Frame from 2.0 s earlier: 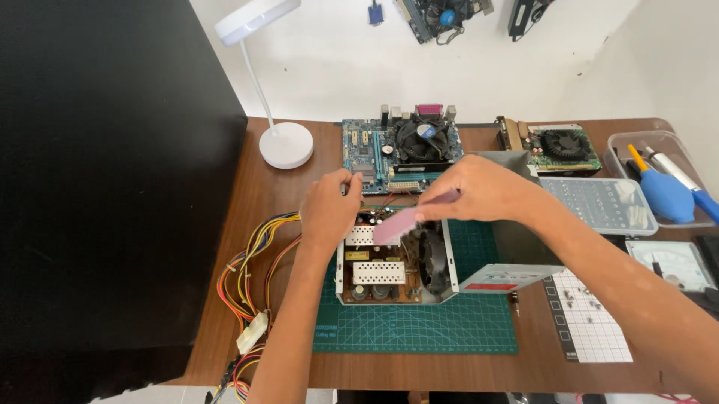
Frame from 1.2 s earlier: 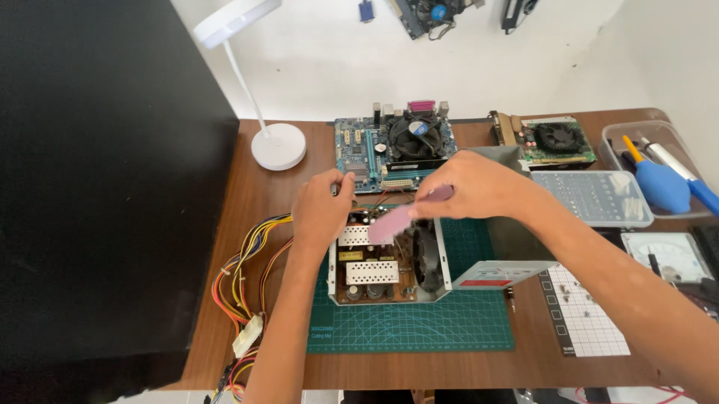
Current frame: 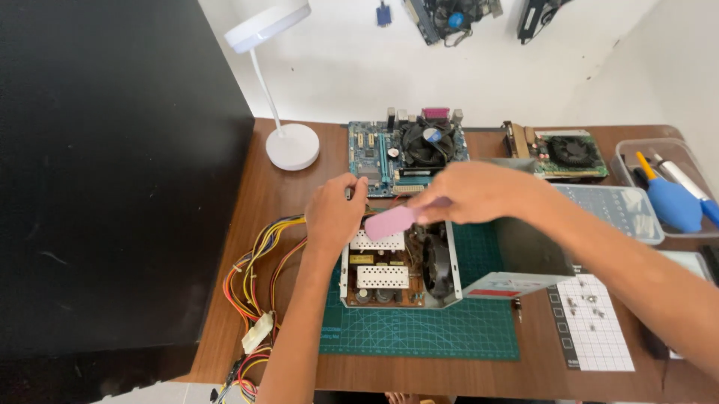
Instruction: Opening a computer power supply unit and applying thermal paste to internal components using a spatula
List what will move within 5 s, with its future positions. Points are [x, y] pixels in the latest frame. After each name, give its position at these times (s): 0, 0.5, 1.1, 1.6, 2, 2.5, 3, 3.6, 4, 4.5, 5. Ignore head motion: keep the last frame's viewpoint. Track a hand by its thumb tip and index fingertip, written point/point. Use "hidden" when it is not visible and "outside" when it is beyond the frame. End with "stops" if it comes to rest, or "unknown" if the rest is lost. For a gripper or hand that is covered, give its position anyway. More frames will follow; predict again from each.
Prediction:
pink cleaning brush: [401, 218] [382, 232] [382, 218] [382, 215] [380, 221] [382, 222] [383, 221] [387, 227] [384, 214] [387, 223] [389, 229]
left hand: [366, 179]/[366, 199] [361, 178]/[366, 198] [359, 177]/[367, 195] [359, 175]/[366, 194] [363, 173]/[367, 194] [375, 162]/[383, 190] [375, 158]/[383, 204] stops
right hand: [417, 222]/[413, 221] [381, 221]/[418, 211] [383, 227]/[421, 204] [382, 224]/[424, 201] [384, 224]/[427, 199] [385, 230]/[428, 199] [379, 226]/[426, 202] [387, 210]/[427, 207] [384, 201]/[424, 195] [387, 210]/[427, 203] [390, 207]/[418, 214]

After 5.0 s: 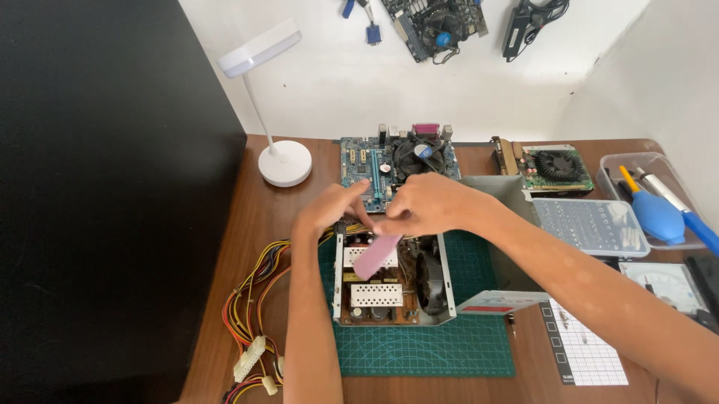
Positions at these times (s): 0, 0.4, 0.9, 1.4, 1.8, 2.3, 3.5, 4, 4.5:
pink cleaning brush: [382, 247] [373, 238] [379, 257] [380, 281] [393, 287] [403, 262] [374, 278] [373, 283] [370, 273]
right hand: [383, 225]/[410, 231] [379, 222]/[404, 227] [379, 240]/[412, 241] [386, 272]/[407, 264] [387, 274]/[414, 273] [396, 237]/[429, 239] [386, 263]/[378, 264] [384, 272]/[375, 272] [379, 263]/[370, 261]

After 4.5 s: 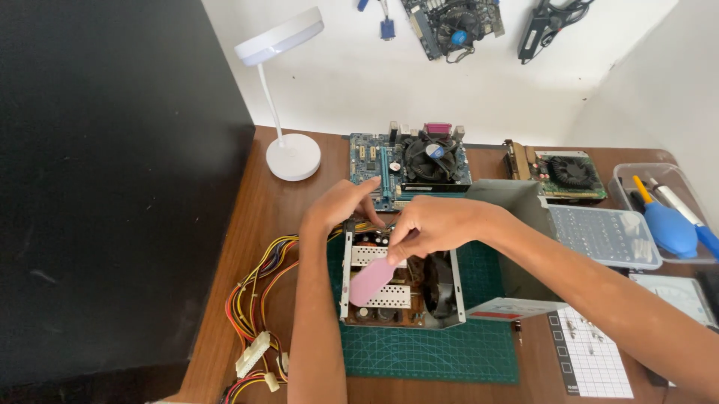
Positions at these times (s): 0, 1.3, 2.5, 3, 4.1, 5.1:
pink cleaning brush: [380, 273] [412, 251] [419, 284] [391, 266] [392, 267] [414, 264]
right hand: [390, 263]/[380, 261] [410, 214]/[437, 215] [406, 245]/[431, 247] [389, 232]/[423, 235] [391, 222]/[421, 231] [411, 219]/[437, 221]

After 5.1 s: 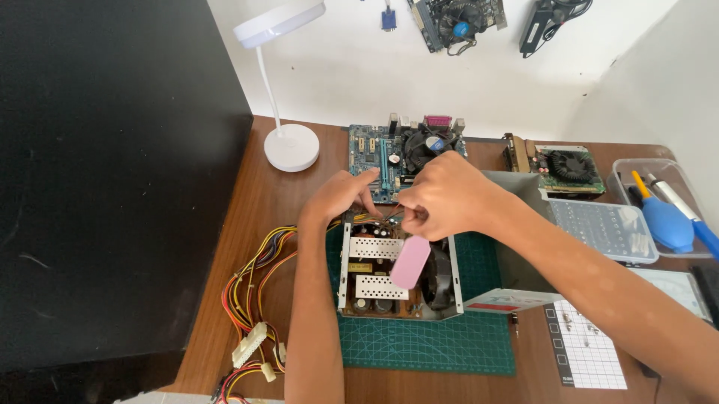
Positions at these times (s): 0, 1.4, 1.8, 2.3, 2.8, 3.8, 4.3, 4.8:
pink cleaning brush: [413, 255] [388, 256] [380, 270] [388, 277] [417, 258] [405, 232] [412, 241] [439, 246]
right hand: [410, 209]/[437, 212] [390, 215]/[414, 218] [388, 287]/[410, 252] [396, 268]/[402, 274] [417, 245]/[435, 250] [408, 192]/[448, 204] [407, 205]/[440, 216] [433, 199]/[457, 206]

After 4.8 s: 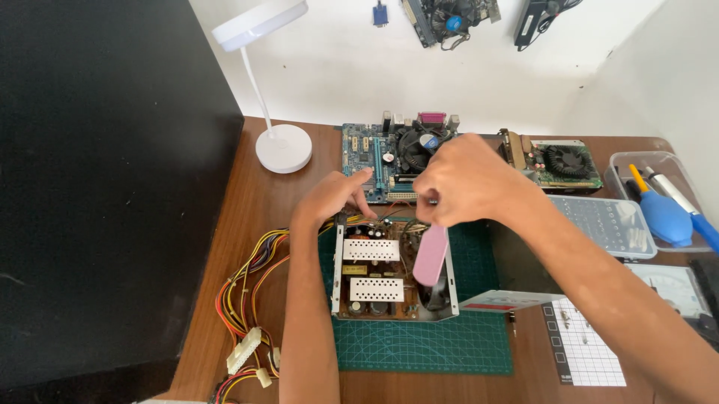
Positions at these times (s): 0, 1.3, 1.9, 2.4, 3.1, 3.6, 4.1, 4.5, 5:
pink cleaning brush: [433, 247] [454, 225] [435, 269] [423, 230] [424, 215] [403, 232] [413, 214] [415, 211] [400, 238]
right hand: [426, 199]/[451, 206] [455, 183]/[479, 196] [434, 221]/[454, 235] [425, 213]/[452, 201] [433, 176]/[463, 194] [419, 190]/[446, 209] [442, 177]/[463, 194] [429, 177]/[448, 184] [413, 200]/[434, 206]

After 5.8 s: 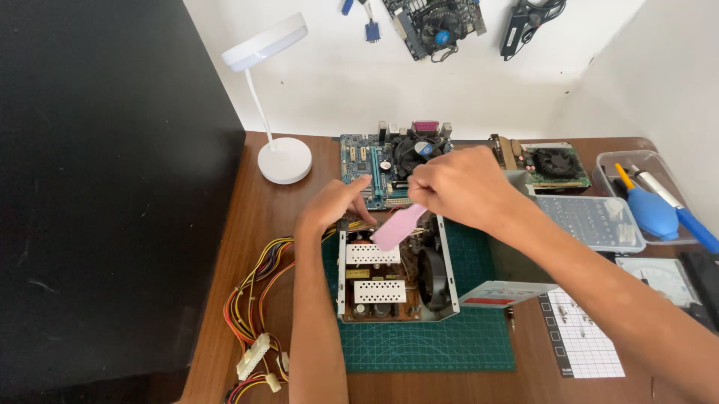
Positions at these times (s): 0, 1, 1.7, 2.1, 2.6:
pink cleaning brush: [402, 222] [385, 258] [378, 233] [380, 244] [385, 238]
right hand: [419, 190]/[438, 198] [394, 225]/[414, 237] [384, 232]/[394, 227] [386, 238]/[388, 234] [394, 238]/[386, 236]

